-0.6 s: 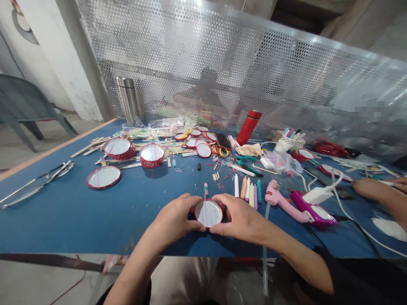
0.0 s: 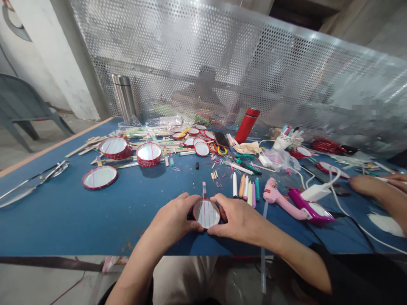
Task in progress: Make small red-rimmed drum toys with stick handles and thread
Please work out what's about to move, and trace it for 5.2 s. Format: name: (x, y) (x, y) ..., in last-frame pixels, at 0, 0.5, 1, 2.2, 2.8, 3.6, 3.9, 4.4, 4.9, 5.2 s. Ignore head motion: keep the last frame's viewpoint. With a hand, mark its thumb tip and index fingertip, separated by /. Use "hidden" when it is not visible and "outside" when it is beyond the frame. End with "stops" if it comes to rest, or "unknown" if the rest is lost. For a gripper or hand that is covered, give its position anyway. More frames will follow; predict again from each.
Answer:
small red-rimmed toy drum with stick handle: (206, 213) (206, 214) (206, 213) hidden (193, 221) (196, 223) (196, 221) (196, 217) stops
left hand: (198, 226)/(202, 206) (197, 226)/(201, 201) (195, 228)/(198, 195) (171, 208)/(181, 190) (176, 213)/(193, 199) (179, 222)/(199, 207) stops
right hand: (209, 232)/(210, 207) (209, 232)/(213, 208) (207, 235)/(210, 200) (179, 224)/(198, 197) (178, 229)/(198, 197) (180, 228)/(197, 198) stops

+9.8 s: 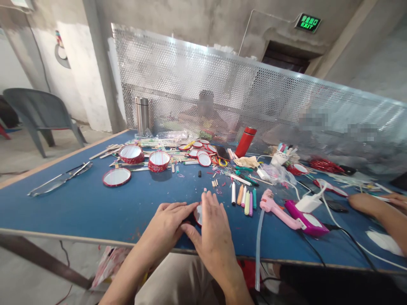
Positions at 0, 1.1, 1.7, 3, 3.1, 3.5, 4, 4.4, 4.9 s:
left hand: (186, 220)/(198, 206) (194, 221)/(200, 204) (192, 220)/(197, 202) (189, 215)/(201, 208) stops
right hand: (184, 223)/(203, 196) (205, 218)/(212, 201) (199, 222)/(212, 201) (202, 221)/(211, 201) stops

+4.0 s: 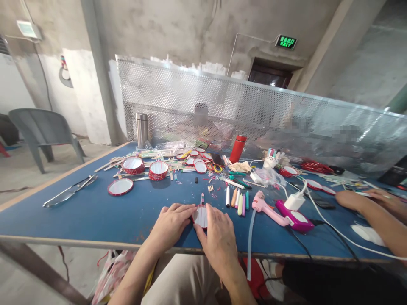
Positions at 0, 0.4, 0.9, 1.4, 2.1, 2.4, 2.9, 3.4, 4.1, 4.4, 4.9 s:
right hand: (200, 223)/(206, 205) (200, 223)/(206, 205) (200, 223)/(205, 206) (200, 222)/(205, 206) (200, 222)/(206, 206) (200, 223)/(206, 205) (200, 222)/(205, 205) (200, 223)/(206, 206) (193, 228)/(204, 205) stops

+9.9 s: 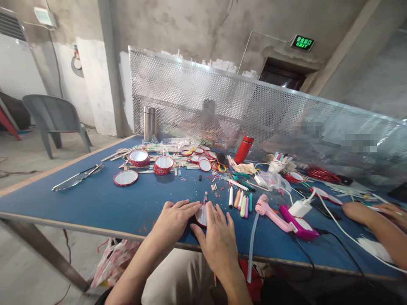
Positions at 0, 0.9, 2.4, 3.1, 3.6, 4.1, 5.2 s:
left hand: (191, 215)/(202, 206) (191, 215)/(202, 206) (190, 215)/(202, 206) (186, 208)/(197, 196) (193, 213)/(196, 204) stops
right hand: (195, 224)/(206, 204) (195, 224)/(205, 204) (194, 224)/(205, 205) (195, 224)/(209, 202) (200, 220)/(212, 204) stops

